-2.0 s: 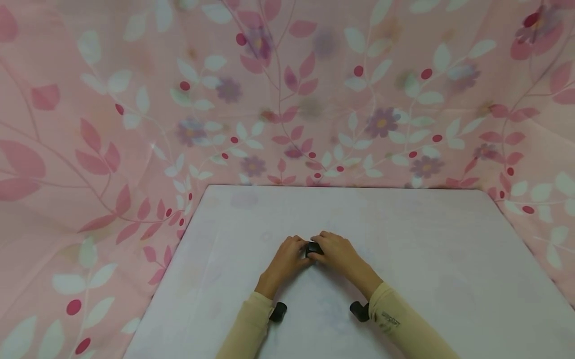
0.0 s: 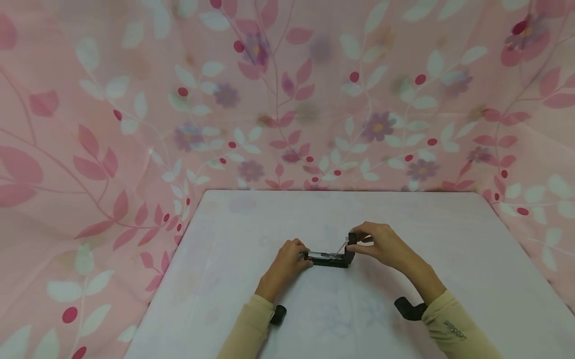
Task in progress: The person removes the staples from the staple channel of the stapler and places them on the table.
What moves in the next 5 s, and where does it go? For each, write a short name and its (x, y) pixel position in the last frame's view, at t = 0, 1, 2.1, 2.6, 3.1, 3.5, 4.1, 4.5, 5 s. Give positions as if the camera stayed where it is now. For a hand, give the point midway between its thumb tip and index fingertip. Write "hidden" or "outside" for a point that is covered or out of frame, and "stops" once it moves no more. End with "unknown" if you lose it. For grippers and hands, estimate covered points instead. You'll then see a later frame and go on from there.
right hand: (347, 245) (384, 259) (345, 251) (318, 262) (316, 266) (315, 255) stops

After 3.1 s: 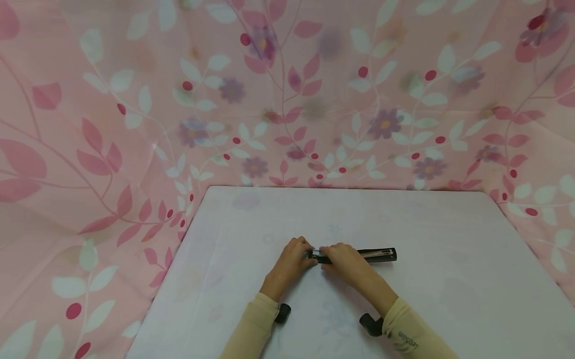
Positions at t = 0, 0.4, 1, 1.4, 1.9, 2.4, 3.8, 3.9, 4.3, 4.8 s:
silver strip of staples: (322, 253) (322, 253) hidden hidden hidden hidden (341, 272) (346, 277) (356, 290) (357, 289)
right hand: (321, 265) (320, 254) (319, 250) (318, 251) (322, 252) (324, 253) (346, 271) (352, 277) (361, 289) (361, 292)

